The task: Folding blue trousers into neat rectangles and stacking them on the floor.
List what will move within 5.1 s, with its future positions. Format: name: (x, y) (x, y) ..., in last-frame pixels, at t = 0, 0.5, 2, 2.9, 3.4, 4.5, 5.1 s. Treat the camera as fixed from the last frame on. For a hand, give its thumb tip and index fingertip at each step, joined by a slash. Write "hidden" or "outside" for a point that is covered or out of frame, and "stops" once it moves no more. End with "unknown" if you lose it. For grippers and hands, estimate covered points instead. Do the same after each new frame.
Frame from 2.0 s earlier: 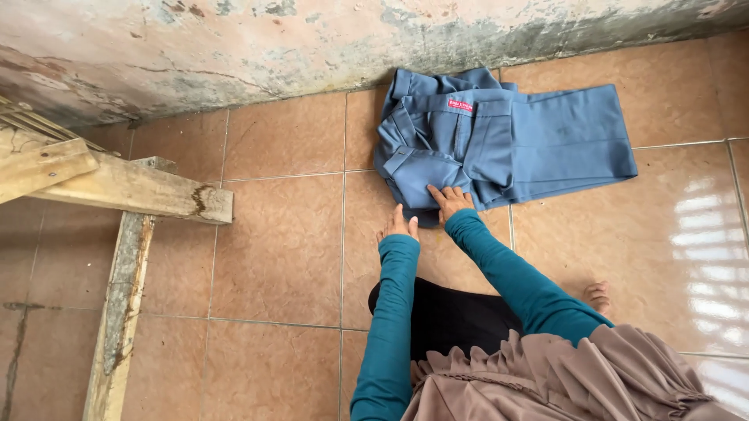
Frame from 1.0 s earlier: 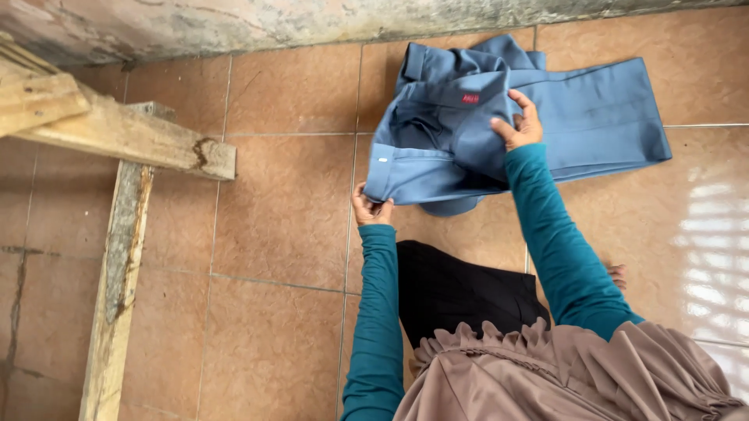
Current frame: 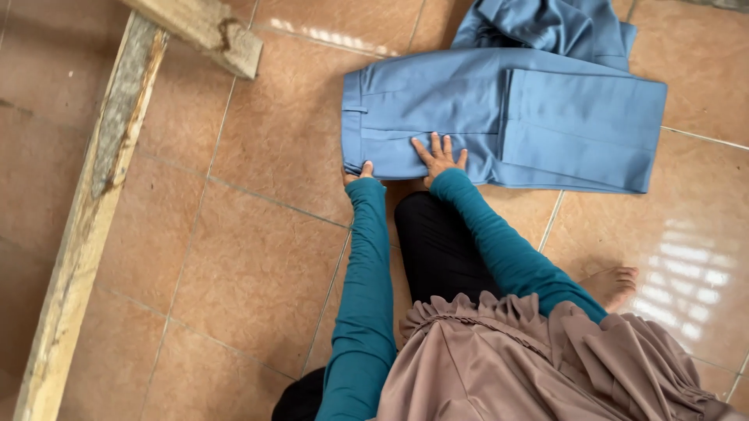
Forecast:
blue trousers: (497, 123) (418, 162) (346, 228) (325, 262) (340, 257) (327, 258) (329, 258)
left hand: (369, 153)/(359, 164) (326, 248)/(325, 265) (372, 272)/(346, 263) (328, 319)/(306, 310) (403, 250)/(398, 248) (386, 248)/(381, 249) (392, 240)/(383, 234)
right hand: (430, 180)/(416, 141) (402, 234)/(374, 222) (381, 252)/(362, 246) (428, 156)/(411, 151) (460, 120)/(451, 115) (455, 118)/(447, 105) (460, 118)/(451, 97)

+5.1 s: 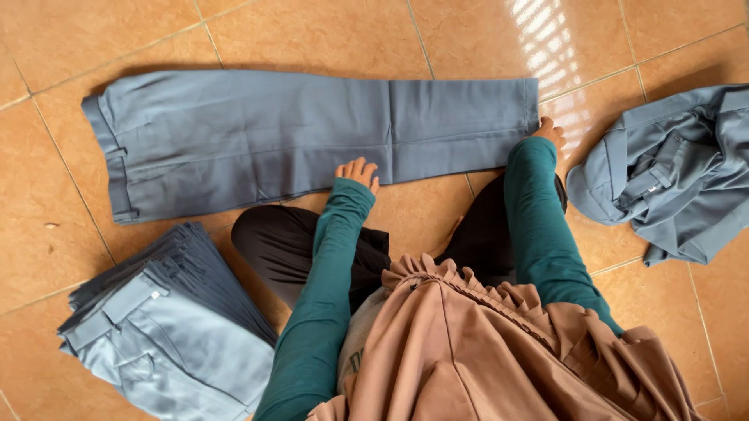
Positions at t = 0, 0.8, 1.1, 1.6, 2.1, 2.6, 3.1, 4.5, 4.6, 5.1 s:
blue trousers: (304, 134) (316, 143) (316, 143) (316, 143) (312, 123) (347, 120) (321, 128) (343, 130) stops
left hand: (377, 178)/(375, 166) (422, 176)/(404, 127) (419, 179)/(401, 129) (423, 174)/(402, 126) (428, 172)/(410, 137) (452, 186)/(448, 151) (386, 138)/(393, 132) (394, 160)/(388, 136) (387, 158)/(377, 133) (409, 135)/(404, 108)
right hand: (527, 143)/(540, 119) (478, 114)/(493, 90) (464, 122)/(472, 97) (443, 160)/(447, 134) (530, 123)/(568, 101) (626, 95)/(628, 86) (447, 117)/(464, 86) (414, 151)/(416, 127) (449, 135)/(457, 109) (451, 117)/(458, 91)

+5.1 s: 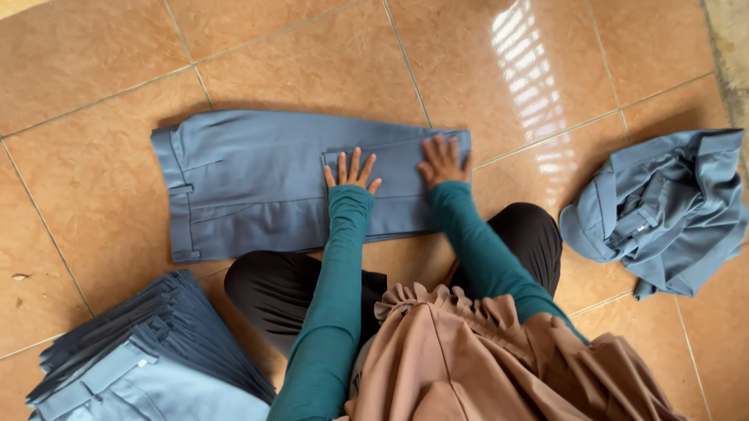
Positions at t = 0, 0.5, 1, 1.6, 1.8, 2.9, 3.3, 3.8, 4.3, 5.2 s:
blue trousers: (310, 181) (310, 181) (310, 181) (320, 170) (312, 168) (329, 208) (338, 185) (344, 184) (352, 194) (352, 194)
left hand: (378, 182)/(372, 157) (400, 201)/(395, 173) (356, 201)/(345, 179) (354, 201)/(351, 193) (357, 210)/(352, 198) (420, 244)/(397, 206) (414, 235)/(396, 205) (319, 205)/(301, 191) (359, 205)/(347, 185) (330, 158)/(314, 135)
right hand: (418, 167)/(423, 143) (414, 197)/(418, 175) (453, 182)/(462, 162) (461, 189)/(477, 168) (456, 182)/(472, 162) (369, 199)/(372, 168) (415, 208)/(391, 184) (399, 223)/(382, 196) (380, 214)/(372, 192) (408, 150)/(418, 124)

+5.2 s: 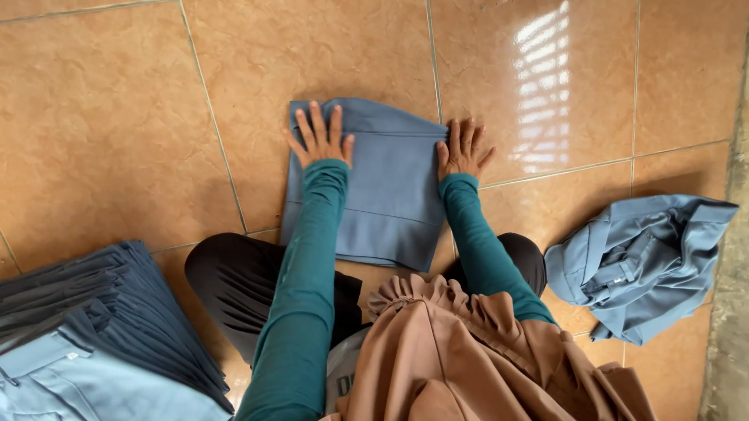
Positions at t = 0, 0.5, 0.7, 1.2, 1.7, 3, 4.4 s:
blue trousers: (372, 185) (372, 185) (372, 185) (380, 186) (345, 203) (380, 184) (380, 184)
left hand: (355, 137)/(345, 109) (344, 178)/(332, 155) (309, 187)/(291, 164) (318, 190)/(289, 178) (334, 210)/(307, 204) (383, 244)/(385, 217) (365, 155)/(357, 128)
right hand: (436, 145)/(451, 120) (413, 178)/(417, 155) (404, 186)/(415, 159) (380, 270)/(385, 223) (399, 261)/(385, 231) (399, 239)/(411, 214) (393, 176)/(403, 149)

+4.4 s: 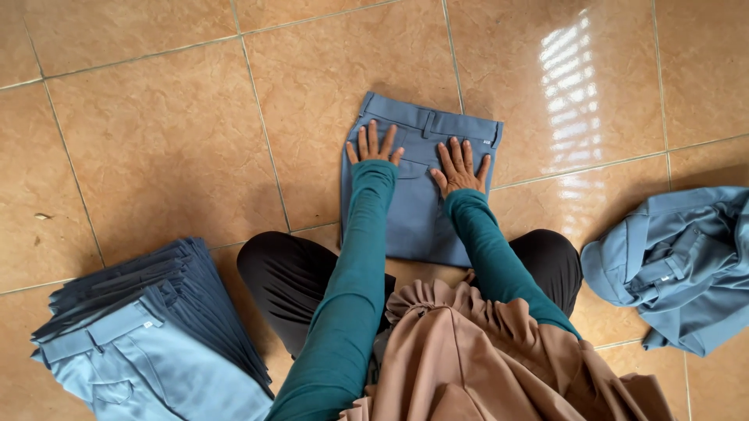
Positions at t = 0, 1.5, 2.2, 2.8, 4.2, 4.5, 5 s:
blue trousers: (419, 181) (417, 184) (414, 188) (421, 191) (185, 278) (189, 308) (189, 308)
left hand: (404, 153)/(396, 128) (372, 209)/(336, 192) (401, 190)/(380, 160) (379, 218)/(348, 208) (142, 304)/(90, 316) (198, 280)/(157, 280) (221, 308)/(183, 306)
right hand: (431, 171)/(440, 144) (455, 192)/(473, 188) (430, 183)/(446, 159) (462, 194)/(485, 182) (240, 261)/(247, 239) (235, 254)/(220, 233) (250, 288)/(227, 276)

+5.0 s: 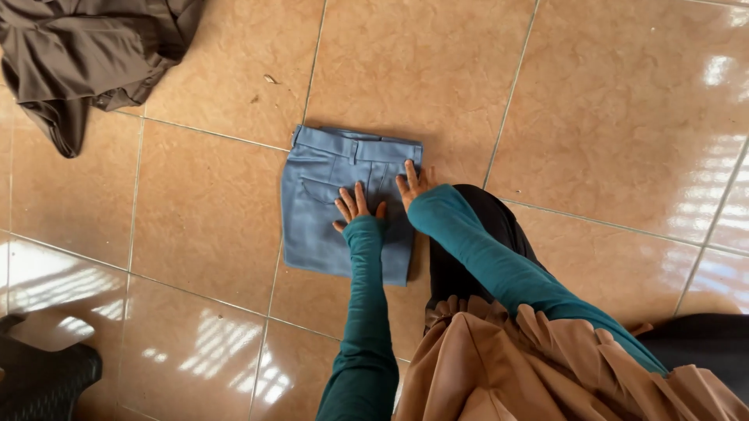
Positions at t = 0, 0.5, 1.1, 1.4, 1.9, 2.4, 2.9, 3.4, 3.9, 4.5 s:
left hand: (386, 201)/(357, 183) (427, 143)/(402, 125) (582, 142)/(567, 115) outside outside outside outside outside outside (675, 204)/(652, 182)
right hand: (415, 197)/(400, 176) (470, 151)/(473, 124) (635, 179)/(653, 153) outside outside outside outside outside outside (675, 261)/(686, 230)

